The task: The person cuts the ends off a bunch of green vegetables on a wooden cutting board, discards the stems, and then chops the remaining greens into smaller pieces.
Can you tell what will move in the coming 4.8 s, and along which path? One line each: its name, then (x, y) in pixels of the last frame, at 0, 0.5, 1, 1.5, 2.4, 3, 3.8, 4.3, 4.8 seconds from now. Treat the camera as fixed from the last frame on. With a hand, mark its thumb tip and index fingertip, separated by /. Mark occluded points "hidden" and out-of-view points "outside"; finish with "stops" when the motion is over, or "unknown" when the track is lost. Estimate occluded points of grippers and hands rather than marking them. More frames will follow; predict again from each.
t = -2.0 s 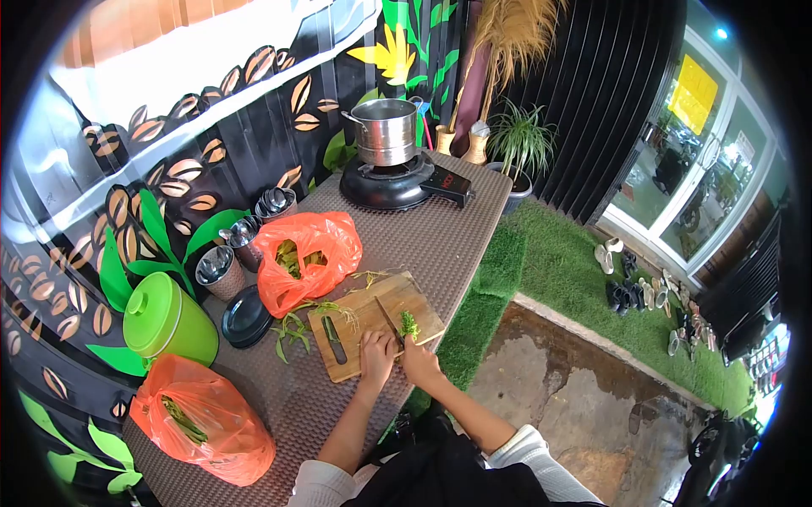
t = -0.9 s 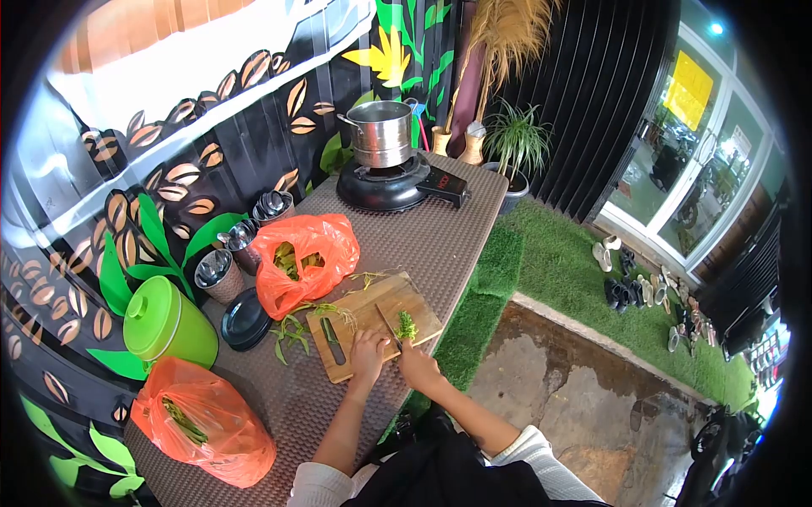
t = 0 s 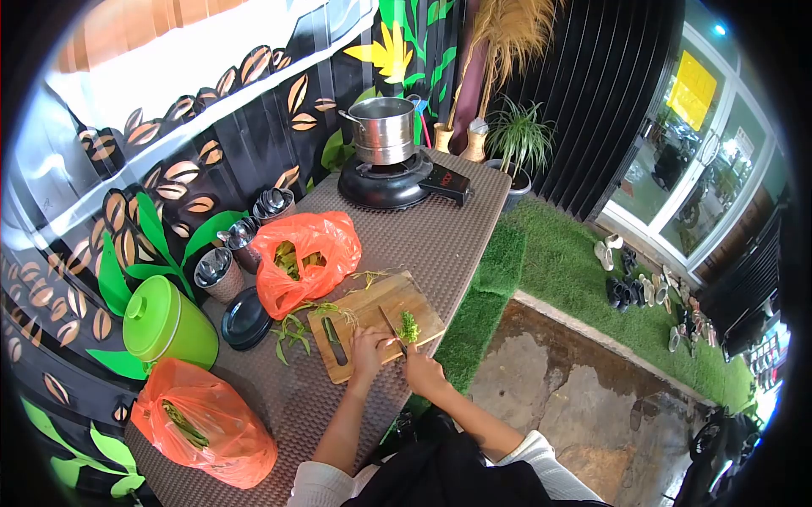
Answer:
left hand: (391, 339)/(391, 334) (390, 340)/(388, 337) (389, 342)/(387, 330) (390, 342)/(385, 338) (352, 341)/(351, 337) (369, 340)/(368, 339) (391, 339)/(388, 339) stops

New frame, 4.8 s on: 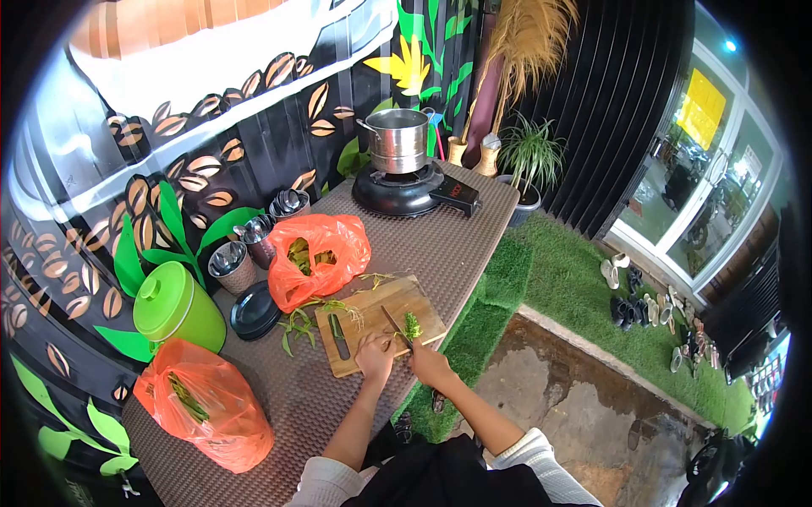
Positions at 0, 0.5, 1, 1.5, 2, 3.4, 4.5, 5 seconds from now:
left hand: (392, 337)/(390, 335) (392, 338)/(390, 336) (394, 339)/(391, 336) (390, 337)/(386, 336) (391, 339)/(389, 337) (338, 308)/(343, 298) (340, 311)/(338, 306) (332, 330)/(332, 329)

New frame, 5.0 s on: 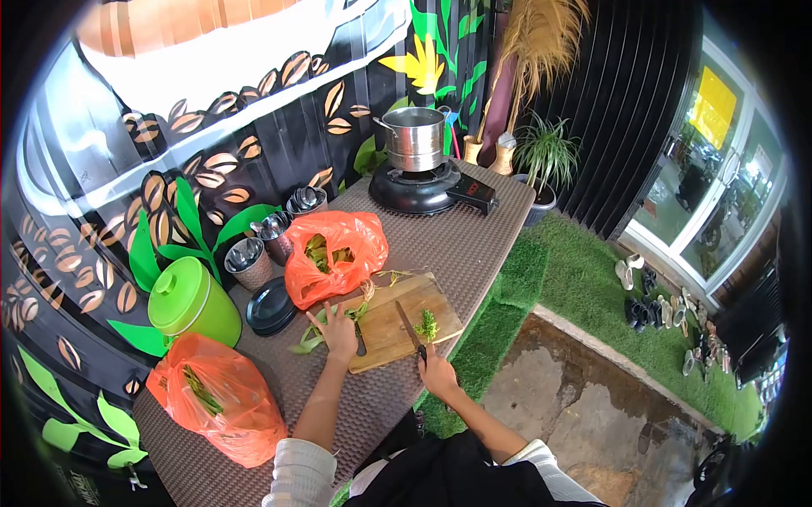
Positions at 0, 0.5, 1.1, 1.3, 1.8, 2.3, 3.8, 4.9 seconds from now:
thin green stalk: hidden hidden hidden hidden (356, 323) (398, 331) (409, 333) (404, 335)
left hand: (349, 326)/(349, 325) (356, 334)/(354, 333) (350, 324)/(349, 326) (353, 329)/(351, 328) (358, 325)/(358, 325) (398, 333)/(397, 328) (409, 339)/(408, 334) (403, 336)/(398, 330)

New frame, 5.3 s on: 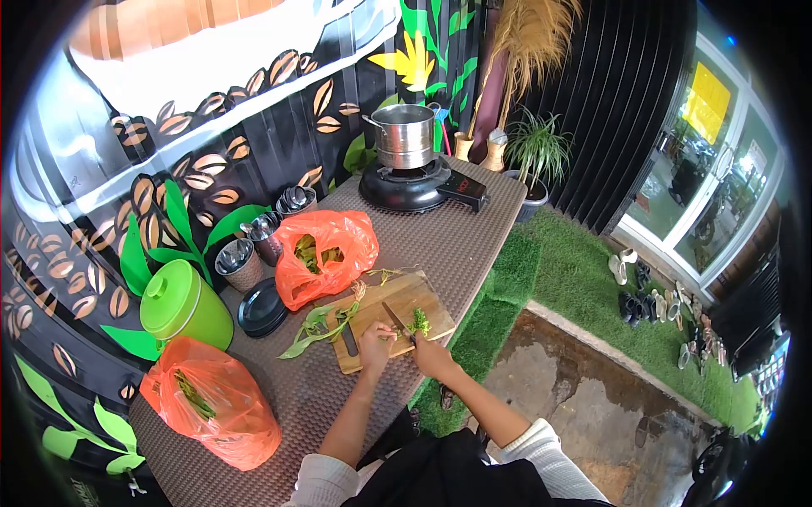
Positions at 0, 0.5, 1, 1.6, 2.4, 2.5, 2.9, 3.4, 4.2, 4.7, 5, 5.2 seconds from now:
thin green stalk: (393, 335) (390, 339) (386, 337) (382, 339) (379, 344) (383, 343) (392, 337) (388, 335) (387, 333) (383, 337) stops

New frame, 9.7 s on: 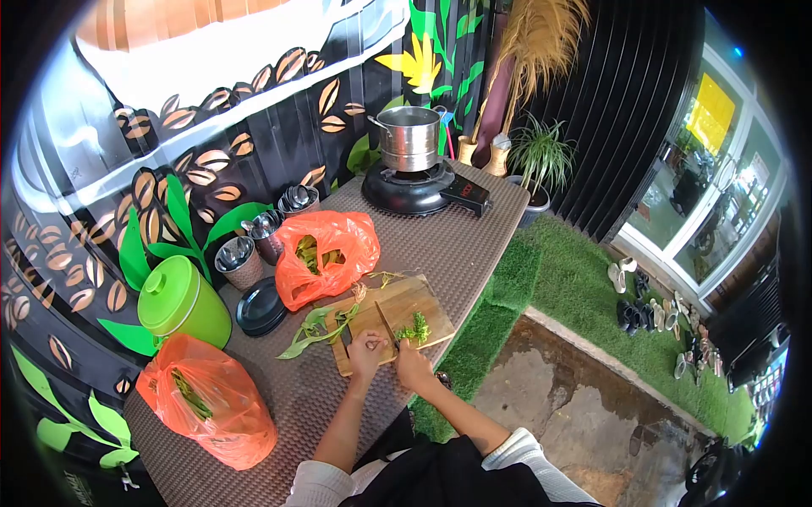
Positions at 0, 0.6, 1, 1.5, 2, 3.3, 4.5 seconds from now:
leafy green vegetable bunch: (321, 326) (321, 326) (321, 326) (321, 326) (318, 325) (346, 340) (338, 342)
pale root ends: (360, 293) (360, 293) (360, 293) (360, 293) (359, 293) (397, 318) (402, 323)
left hand: (386, 340)/(378, 334) (386, 338)/(383, 331) (387, 338)/(381, 330) (386, 336)/(378, 334) (350, 319)/(343, 312) (380, 340)/(376, 330) (381, 341)/(378, 338)
right hand: (403, 356)/(406, 346) (407, 351)/(412, 345) (402, 360)/(407, 350) (408, 357)/(412, 349) (412, 354)/(420, 342) (414, 357)/(423, 350) (403, 362)/(409, 354)

